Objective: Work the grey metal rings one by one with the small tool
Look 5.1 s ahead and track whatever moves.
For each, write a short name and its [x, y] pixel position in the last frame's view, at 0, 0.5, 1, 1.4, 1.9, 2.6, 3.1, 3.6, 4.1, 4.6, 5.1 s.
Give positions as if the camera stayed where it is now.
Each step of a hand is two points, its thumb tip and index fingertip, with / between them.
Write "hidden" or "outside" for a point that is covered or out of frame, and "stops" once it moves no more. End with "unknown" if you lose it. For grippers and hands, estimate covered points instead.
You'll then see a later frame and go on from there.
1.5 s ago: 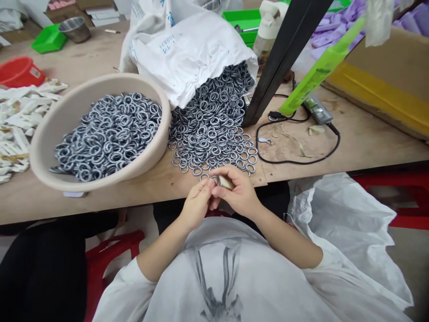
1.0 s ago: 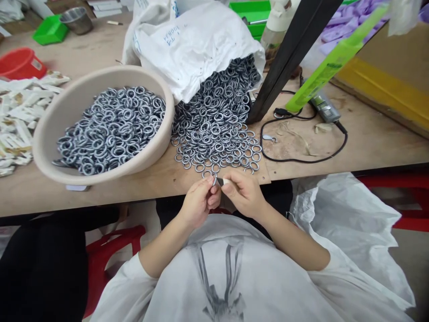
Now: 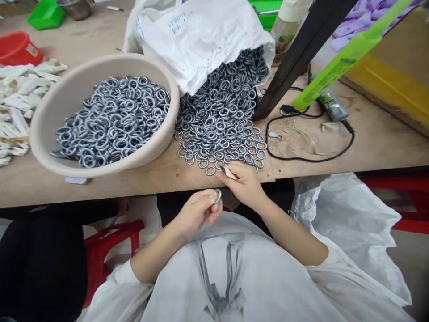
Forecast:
small knife with cream handle: [228, 172] [217, 177] [215, 191] [210, 190] [206, 169] [224, 182] [217, 193] [227, 167] [224, 188] [230, 177] [221, 193]
grey metal ring: hidden [202, 181] [205, 184] [204, 185] [194, 195] hidden hidden hidden hidden hidden hidden
grey metal ring: hidden hidden hidden hidden hidden [223, 166] [223, 166] [220, 166] [210, 183] [219, 190] [214, 186]
left hand: [218, 192]/[214, 209] [200, 178]/[205, 184] [207, 178]/[205, 193] [208, 182]/[204, 198] [195, 187]/[198, 196] [209, 178]/[208, 192] [213, 181]/[207, 196] [204, 183]/[208, 185] [215, 182]/[215, 190] [220, 185]/[218, 195] [217, 183]/[213, 193]
right hand: [216, 175]/[216, 182] [204, 176]/[208, 183] [208, 194]/[219, 196] [208, 185]/[221, 194] [206, 170]/[205, 172] [211, 189]/[218, 189] [209, 195]/[224, 200] [220, 170]/[221, 172] [211, 189]/[214, 188] [220, 181]/[217, 184] [212, 198]/[222, 203]

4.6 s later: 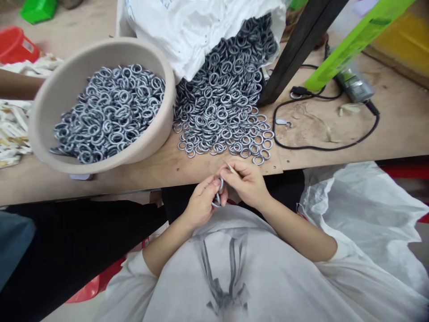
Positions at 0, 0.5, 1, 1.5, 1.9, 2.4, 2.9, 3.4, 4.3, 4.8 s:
small knife with cream handle: [232, 170] [223, 186] [218, 147] [230, 160] [229, 165] [221, 181] [230, 151] [203, 152] [227, 163] [218, 178]
grey metal ring: [220, 183] [215, 180] [194, 181] hidden hidden hidden hidden hidden hidden hidden
grey metal ring: hidden hidden hidden [222, 174] [218, 172] [215, 174] [213, 184] hidden hidden hidden
left hand: [222, 178]/[220, 189] [218, 176]/[215, 187] [198, 179]/[202, 181] [219, 171]/[219, 183] [224, 176]/[222, 182] [218, 175]/[214, 188] [216, 182]/[212, 197] [194, 169]/[192, 173] [221, 170]/[214, 189] [217, 171]/[210, 191]
right hand: [221, 174]/[219, 177] [214, 192]/[225, 197] [216, 149]/[220, 148] [215, 165]/[221, 170] [219, 173]/[217, 174] [217, 186]/[224, 189] [222, 154]/[226, 158] [206, 152]/[206, 149] [217, 172]/[219, 172] [217, 172]/[229, 182]

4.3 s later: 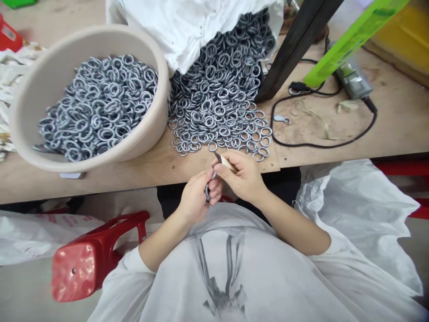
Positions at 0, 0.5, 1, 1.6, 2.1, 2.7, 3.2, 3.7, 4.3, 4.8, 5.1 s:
small knife with cream handle: [224, 161] [214, 177] [220, 149] [236, 159] [217, 178] [213, 140] [229, 167] [217, 179] [220, 159] [212, 153] [221, 164]
grey metal ring: [213, 174] [209, 170] [188, 177] hidden hidden hidden hidden hidden hidden hidden hidden
grey metal ring: [212, 147] [212, 147] [208, 152] [216, 172] [209, 171] [178, 179] hidden hidden hidden hidden hidden
grey metal ring: hidden hidden hidden hidden hidden [205, 144] [216, 167] [209, 171] [206, 188] hidden hidden
grey metal ring: hidden hidden hidden hidden hidden hidden hidden hidden hidden [202, 167] [209, 176]
left hand: [218, 168]/[210, 188] [213, 169]/[206, 190] [190, 167]/[197, 171] [219, 168]/[216, 185] [217, 173]/[211, 188] [186, 167]/[189, 174] [217, 164]/[216, 174] [211, 164]/[209, 179] [203, 175]/[203, 192] [186, 169]/[193, 173] [211, 168]/[213, 183]
right hand: [213, 170]/[215, 170] [213, 170]/[226, 181] [212, 154]/[216, 159] [221, 168]/[223, 169] [215, 172]/[227, 180] [205, 143]/[206, 148] [214, 172]/[210, 167] [207, 186]/[224, 188] [205, 165]/[218, 173] [200, 158]/[204, 164] [204, 175]/[208, 171]

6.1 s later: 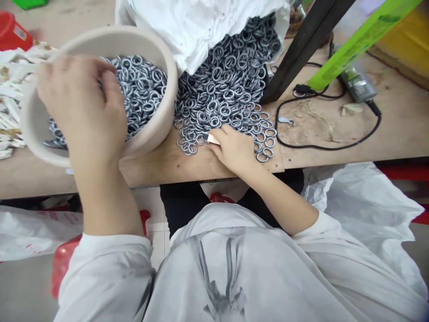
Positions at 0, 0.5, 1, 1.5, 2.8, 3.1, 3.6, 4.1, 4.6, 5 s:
small knife with cream handle: [212, 139] [230, 164] [223, 177] [214, 140] [221, 168] [215, 140] [227, 153] [231, 158] [216, 175] [212, 174]
grey metal ring: hidden [212, 164] [214, 170] [202, 172] hidden hidden hidden hidden hidden hidden
grey metal ring: hidden hidden hidden hidden [216, 175] [204, 173] hidden hidden hidden hidden
grey metal ring: hidden hidden hidden hidden hidden hidden [214, 167] [212, 169] [208, 168] [205, 168]
left hand: [111, 78]/[108, 75] [213, 161]/[220, 171] [217, 162]/[213, 180] [208, 171]/[211, 162] [218, 170]/[210, 192] [208, 168]/[211, 177] [215, 157]/[219, 178] [214, 159]/[212, 177] [207, 158]/[208, 176] [204, 159]/[203, 176]
right hand: [212, 143]/[211, 138] [215, 169]/[218, 168] [214, 183]/[226, 187] [217, 143]/[217, 142] [217, 167]/[233, 180] [216, 142]/[218, 139] [214, 159]/[215, 165] [217, 165]/[221, 166] [208, 179]/[227, 185] [203, 179]/[223, 186]

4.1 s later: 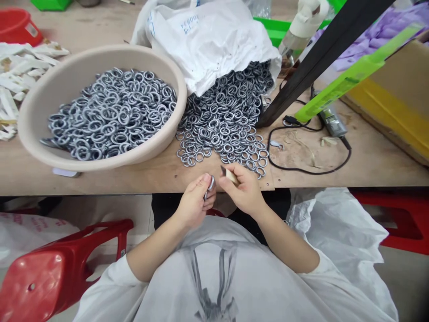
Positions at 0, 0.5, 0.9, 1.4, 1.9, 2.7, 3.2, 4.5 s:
small knife with cream handle: [229, 174] [214, 189] [210, 187] [211, 155] [223, 180] [221, 176] [215, 150] [218, 184]
grey metal ring: [211, 183] [207, 181] [204, 181] [185, 183] hidden hidden hidden hidden
grey metal ring: hidden hidden hidden [202, 156] [212, 187] [216, 196] [188, 182] hidden
grey metal ring: hidden hidden hidden hidden hidden hidden [207, 151] [213, 187]
left hand: [214, 174]/[210, 190] [208, 172]/[206, 189] [205, 173]/[201, 188] [185, 179]/[183, 185] [221, 181]/[218, 189] [217, 190]/[214, 202] [190, 171]/[195, 175] [216, 186]/[211, 199]
right hand: [217, 180]/[219, 181] [206, 192]/[223, 200] [202, 192]/[219, 200] [203, 156]/[203, 161] [213, 187]/[211, 180] [217, 175]/[230, 189] [213, 152]/[214, 154] [215, 181]/[222, 193]

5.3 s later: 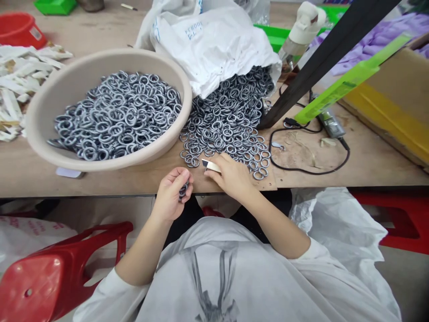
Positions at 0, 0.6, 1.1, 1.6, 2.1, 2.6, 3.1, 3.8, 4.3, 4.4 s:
small knife with cream handle: [211, 165] [232, 177] [224, 186] [209, 163] [222, 171] [234, 169] [221, 184] [208, 149] [224, 177] [220, 181]
grey metal ring: [211, 174] [217, 177] [219, 179] hidden hidden hidden hidden hidden hidden hidden
grey metal ring: hidden hidden hidden hidden [210, 175] [219, 184] [217, 181] [188, 182] hidden hidden
left hand: [192, 170]/[187, 176] [219, 174]/[217, 185] [221, 175]/[212, 188] unknown
right hand: [206, 170]/[209, 164] [221, 176]/[219, 175] [218, 191]/[224, 194] [202, 167]/[206, 163] [209, 172]/[208, 177] [230, 172]/[229, 182] [217, 185]/[229, 196] [199, 153]/[204, 156] [219, 176]/[223, 181] [214, 184]/[228, 193]

